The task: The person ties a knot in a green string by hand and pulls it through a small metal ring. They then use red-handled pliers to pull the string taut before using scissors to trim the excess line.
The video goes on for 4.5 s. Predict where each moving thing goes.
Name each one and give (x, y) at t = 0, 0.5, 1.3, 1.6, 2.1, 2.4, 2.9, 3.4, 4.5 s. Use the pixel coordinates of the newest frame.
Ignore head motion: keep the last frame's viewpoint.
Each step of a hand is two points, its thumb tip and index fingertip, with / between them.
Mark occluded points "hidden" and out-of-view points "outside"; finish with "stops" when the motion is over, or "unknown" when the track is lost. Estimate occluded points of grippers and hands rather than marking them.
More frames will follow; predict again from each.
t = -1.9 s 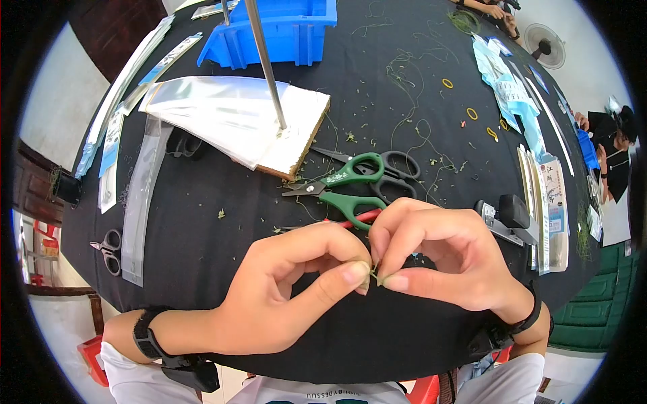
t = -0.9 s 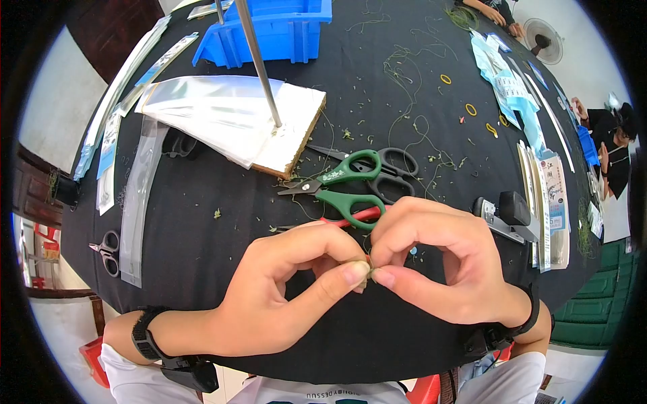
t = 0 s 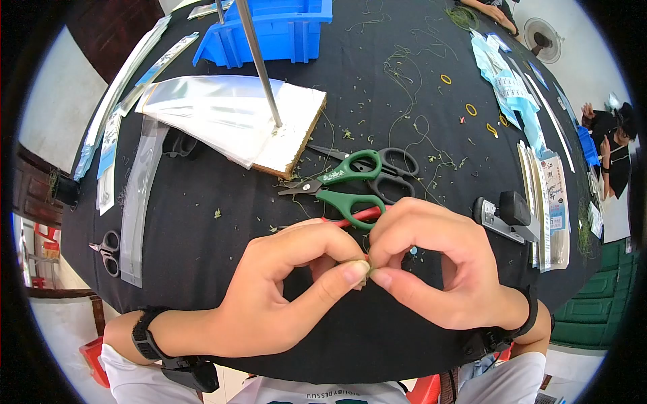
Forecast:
thin green string: (369, 271) (369, 272) (387, 283) (393, 294) (385, 301) (390, 294) (393, 266) (376, 272) (369, 273)
left hand: (355, 271)/(355, 271) (357, 268)/(359, 274) (362, 285)/(360, 294) (369, 300)/(361, 307) (365, 307)/(368, 306) (363, 306)/(358, 306) (359, 283)/(357, 289) (351, 274)/(348, 269) (349, 277)/(346, 273)
right hand: (381, 278)/(378, 268) (387, 269)/(378, 253) (432, 240)/(433, 279) (410, 254)/(425, 280) (384, 282)/(406, 304) (393, 263)/(418, 294) (443, 169)/(431, 219) (392, 274)/(394, 266) (384, 276)/(384, 272)

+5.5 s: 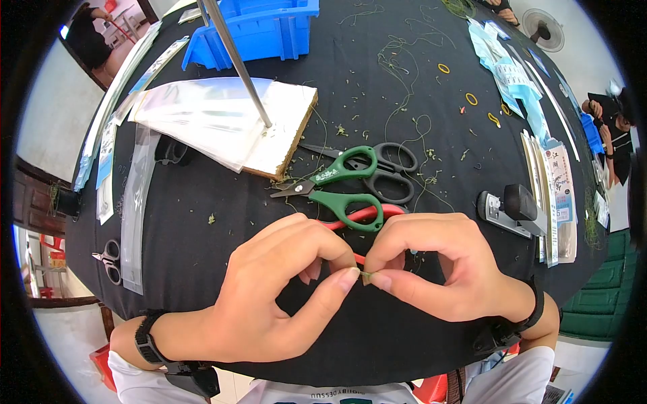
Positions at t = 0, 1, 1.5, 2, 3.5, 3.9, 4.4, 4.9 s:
left hand: (336, 278)/(339, 269) (348, 269)/(343, 263) (347, 275)/(347, 269) (348, 276)/(348, 270) (345, 275)/(347, 270) (342, 262)/(341, 260) (354, 280)/(354, 275) (350, 268)/(349, 263)
right hand: (380, 277)/(378, 272) (384, 271)/(379, 267) (381, 276)/(379, 271) (379, 276)/(380, 273) (387, 269)/(378, 262) (385, 281)/(383, 269) (384, 275)/(379, 268) (390, 270)/(390, 262)

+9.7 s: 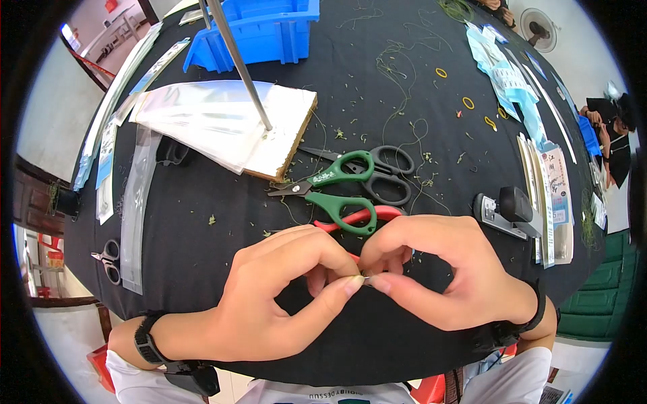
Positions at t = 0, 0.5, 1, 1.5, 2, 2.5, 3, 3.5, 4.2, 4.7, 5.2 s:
thin green string: (366, 280) (368, 286) (370, 292) (367, 290) (363, 281) (362, 282) (363, 276) (364, 276) (375, 281) (379, 266) (486, 238)
left hand: (344, 284)/(341, 279) (342, 284)/(354, 275) (342, 284)/(352, 280) (347, 284)/(349, 280) (344, 274)/(340, 271) (344, 278)/(341, 272) (342, 275)/(338, 269) (344, 280)/(338, 272) (333, 273)/(334, 266) (336, 260)/(332, 249) (343, 249)/(338, 242)
right hand: (381, 282)/(380, 266) (384, 285)/(380, 286) (386, 292)/(377, 291) (381, 282)/(378, 280) (382, 277)/(385, 274) (378, 277)/(379, 273) (380, 271)/(382, 268) (377, 279)/(377, 272) (387, 269)/(386, 272) (406, 257)/(401, 256) (607, 208)/(585, 218)

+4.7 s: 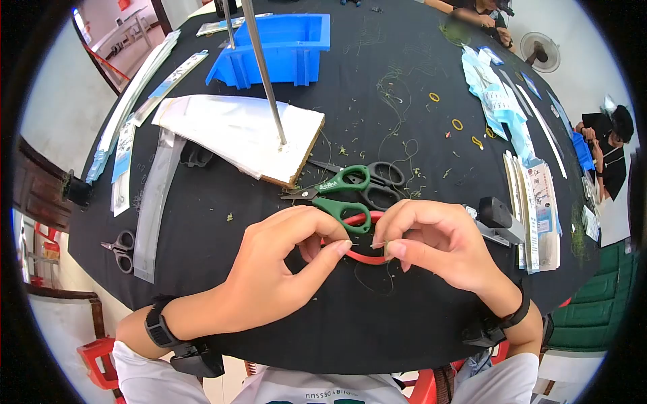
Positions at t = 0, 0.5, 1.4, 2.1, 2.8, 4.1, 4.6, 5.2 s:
thin green string: (372, 252) (449, 224) (431, 284) (383, 239) (378, 238) (381, 236) (379, 235) (422, 203)
left hand: (338, 248)/(335, 240) (344, 238)/(341, 234) (406, 278)/(427, 241) (371, 232)/(372, 222) (361, 230)/(364, 219) (363, 235)/(362, 228) (361, 233)/(360, 226) (355, 218)/(355, 209)
right hand: (393, 245)/(389, 246) (540, 194)/(525, 204) (447, 275)/(434, 277) (392, 240)/(388, 243) (393, 243)/(388, 244) (396, 232)/(393, 241) (393, 239)/(389, 232) (451, 163)/(443, 172)

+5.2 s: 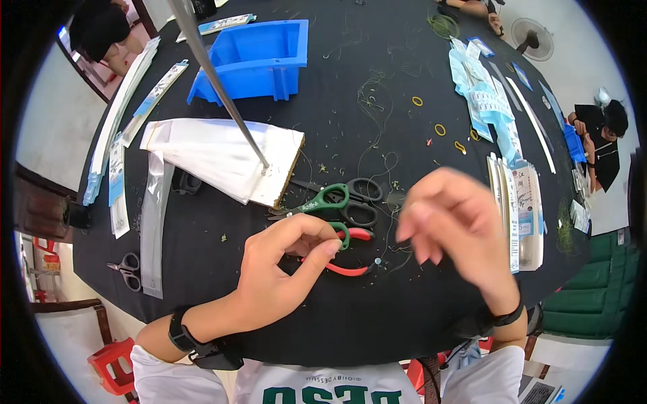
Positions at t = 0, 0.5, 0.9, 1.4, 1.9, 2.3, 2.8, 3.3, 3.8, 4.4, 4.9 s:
thin green string: (389, 237) (408, 191) (414, 206) (409, 205) (447, 184) (434, 187) (362, 101) (362, 104) (360, 107) (374, 148) (474, 242)
left hand: (332, 246)/(331, 238) (309, 221)/(308, 215) (313, 226)/(313, 218) (309, 221)/(312, 214) (310, 222)/(313, 215) (309, 219)/(311, 212) (312, 225)/(313, 216) (312, 226)/(313, 217) (312, 226)/(312, 218) (306, 218)/(308, 197) (425, 229)/(428, 215)

